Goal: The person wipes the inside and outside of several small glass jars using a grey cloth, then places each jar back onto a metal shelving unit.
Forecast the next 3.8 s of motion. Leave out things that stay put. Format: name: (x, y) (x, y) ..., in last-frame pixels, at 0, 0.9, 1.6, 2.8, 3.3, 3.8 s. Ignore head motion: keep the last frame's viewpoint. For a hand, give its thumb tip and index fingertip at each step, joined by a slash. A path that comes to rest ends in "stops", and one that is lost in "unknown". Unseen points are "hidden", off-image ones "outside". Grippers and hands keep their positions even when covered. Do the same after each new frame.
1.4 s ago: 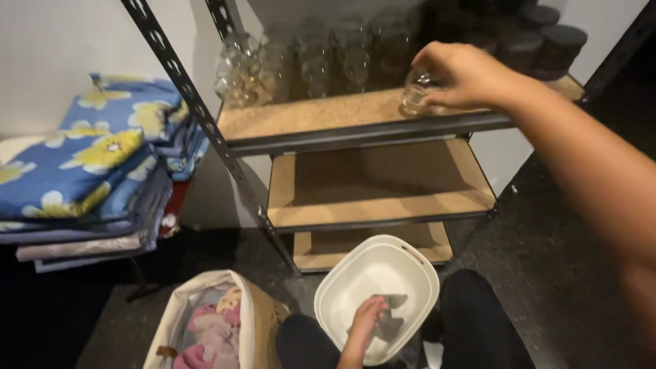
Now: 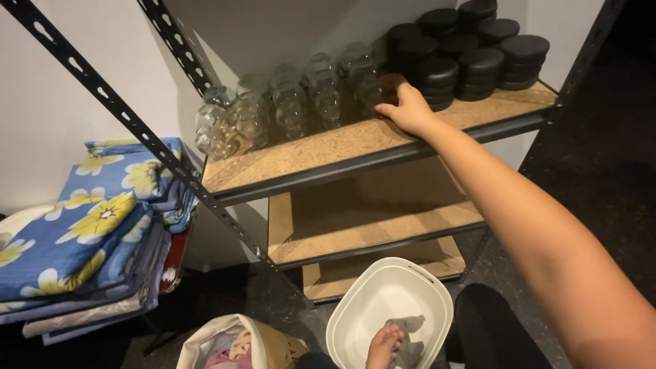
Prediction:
left hand: (397, 334)/(399, 327) (395, 333)/(398, 326) (396, 334)/(398, 326) (410, 337)/(417, 350) (415, 334)/(414, 330) (417, 328)/(416, 323)
right hand: (377, 107)/(382, 81) (377, 105)/(384, 85) (383, 120)/(399, 82) (445, 360)/(433, 333) unknown

